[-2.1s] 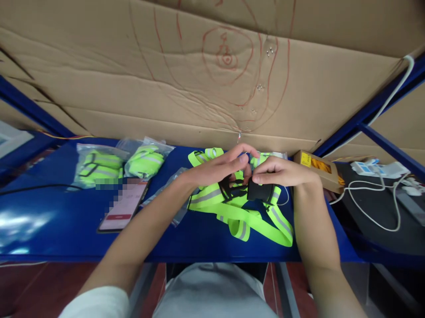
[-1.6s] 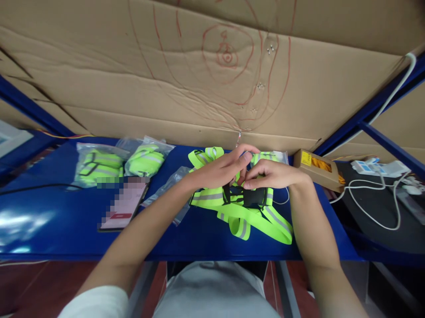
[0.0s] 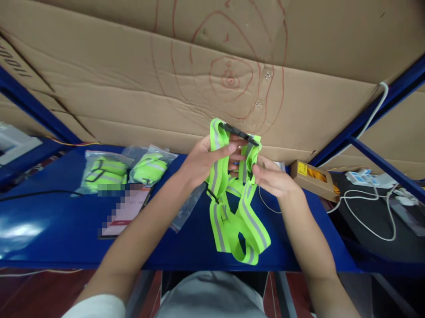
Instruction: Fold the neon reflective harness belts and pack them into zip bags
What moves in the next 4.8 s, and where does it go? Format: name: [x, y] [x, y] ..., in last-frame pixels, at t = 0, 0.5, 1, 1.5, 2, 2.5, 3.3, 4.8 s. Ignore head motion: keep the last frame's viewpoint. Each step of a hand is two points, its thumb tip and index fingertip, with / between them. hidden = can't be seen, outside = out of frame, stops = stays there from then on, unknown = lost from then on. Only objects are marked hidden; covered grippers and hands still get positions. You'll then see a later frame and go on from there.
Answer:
neon reflective harness belt: [236, 193] [242, 191] [244, 194] [242, 195] [241, 195] [237, 181] [231, 190] [257, 165]
left hand: [242, 147]/[241, 143] [261, 171]/[259, 147] [260, 174]/[256, 148] [249, 160]/[266, 168] [259, 177]/[260, 166] [239, 164]/[264, 170] [246, 189]/[257, 180] [256, 185]/[258, 172]
right hand: [248, 169]/[235, 158] [250, 158]/[248, 159] [254, 156]/[254, 145] [262, 165]/[246, 157] [260, 178]/[250, 161] [270, 163]/[253, 148] [244, 178]/[245, 177] [257, 161]/[258, 143]

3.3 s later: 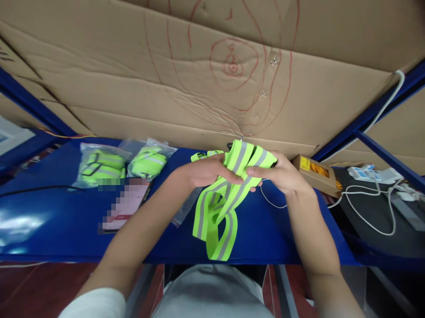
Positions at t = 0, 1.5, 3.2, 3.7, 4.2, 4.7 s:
neon reflective harness belt: [234, 185] [261, 159] [250, 158] [242, 156] [253, 159] [258, 183]
clear zip bag: [185, 208] [185, 208] [185, 208] [185, 208] [185, 208] [190, 202]
left hand: [250, 184]/[261, 176] [260, 180]/[262, 166] [245, 169]/[254, 156] unknown
right hand: [248, 173]/[248, 172] [262, 156]/[263, 136] [244, 165]/[248, 144] [242, 164]/[240, 149] [250, 159]/[255, 146] [257, 181]/[261, 171]

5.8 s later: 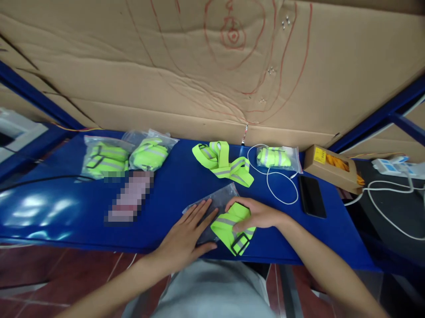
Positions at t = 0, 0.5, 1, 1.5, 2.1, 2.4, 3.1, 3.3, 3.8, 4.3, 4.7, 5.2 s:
neon reflective harness belt: [234, 228] [270, 169] [254, 194] [258, 206] [247, 192] [247, 193] [245, 194] [246, 195] [244, 185] [220, 221] [216, 213] [215, 204]
clear zip bag: [211, 210] [215, 209] [214, 201] [217, 207] [213, 200] [216, 201] [213, 209] [215, 210] [214, 198] [226, 213] [220, 209] [217, 195]
left hand: [214, 246]/[219, 211] [239, 227]/[239, 188] [237, 213]/[238, 183] [244, 229]/[244, 190] [244, 215]/[238, 174] [248, 217]/[247, 175] [248, 213]/[250, 174] [250, 214]/[253, 174] [247, 198]/[259, 175] [258, 223]/[261, 166] [233, 192]/[239, 191] [222, 176]/[229, 175]
right hand: [233, 236]/[226, 214] [273, 167]/[274, 159] [249, 195]/[251, 181] [256, 205]/[253, 192] [242, 190]/[248, 178] [240, 196]/[243, 183] [244, 201]/[239, 179] [245, 203]/[240, 181] [242, 188]/[244, 179] [249, 206]/[231, 205] [245, 199]/[239, 195] [254, 188]/[257, 181]

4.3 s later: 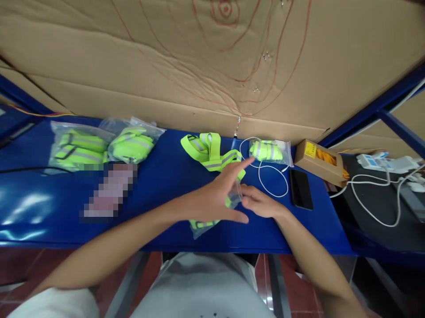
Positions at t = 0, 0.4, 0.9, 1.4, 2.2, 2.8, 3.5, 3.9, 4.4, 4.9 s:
neon reflective harness belt: [209, 215] [205, 207] [205, 198] [204, 199] [207, 201] [207, 198] [211, 205] [215, 211] [218, 218] [222, 224]
clear zip bag: [214, 208] [210, 202] [211, 191] [208, 194] [210, 195] [210, 192] [214, 198] [217, 205] [220, 213] [224, 219]
left hand: [248, 216]/[253, 159] [224, 186]/[230, 184] [212, 168]/[219, 168] [211, 162]/[218, 176] [210, 160]/[216, 168] [207, 158]/[214, 166] [219, 169]/[221, 170] [223, 174]/[226, 176] [227, 181]/[231, 183] [231, 191]/[236, 182]
right hand: [240, 199]/[222, 198] [236, 193]/[231, 188] [245, 181]/[249, 174] [238, 187]/[237, 183] [239, 179]/[245, 184] [238, 179]/[243, 183] [239, 179]/[244, 183] [237, 184]/[241, 185] [235, 188]/[237, 189] [234, 191]/[238, 193]

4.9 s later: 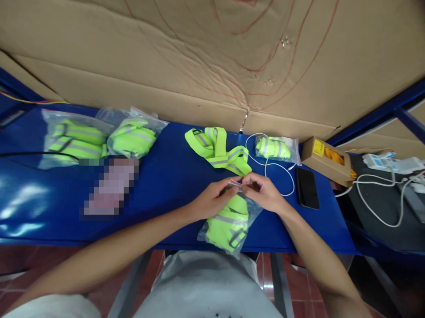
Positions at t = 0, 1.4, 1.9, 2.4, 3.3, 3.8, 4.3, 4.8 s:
neon reflective harness belt: [228, 223] [41, 104] [68, 129] [82, 130] stops
clear zip bag: [230, 217] [27, 90] [63, 123] [79, 127] stops
neon reflective harness belt: [218, 150] [218, 150] [218, 150] [220, 152] [213, 141] [278, 177] [294, 170] [283, 174]
clear zip bag: [108, 116] hidden hidden hidden [177, 130] [175, 154] stops
left hand: [239, 189]/[243, 180] [104, 115]/[62, 91] [82, 89]/[59, 97] unknown
right hand: [241, 190]/[244, 191] [259, 169]/[253, 174] [249, 173]/[248, 181] [247, 175]/[246, 182] [234, 154]/[231, 152] [307, 167]/[301, 171] [337, 151]/[331, 156] [238, 187]/[240, 175]

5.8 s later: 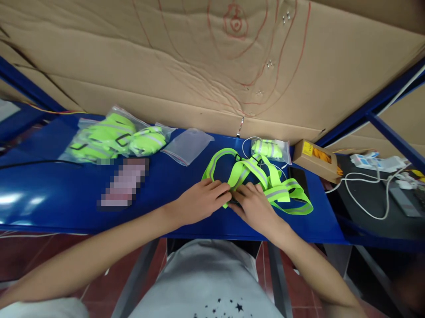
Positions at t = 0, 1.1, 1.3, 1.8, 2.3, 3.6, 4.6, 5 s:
neon reflective harness belt: [256, 181] [247, 172] [241, 159] [239, 175] [237, 186] [233, 187] [241, 166] [240, 167]
left hand: [219, 198]/[225, 198] [126, 113]/[109, 94] unknown
right hand: [230, 205]/[232, 199] [356, 171]/[352, 169] [421, 162]/[407, 152] unknown

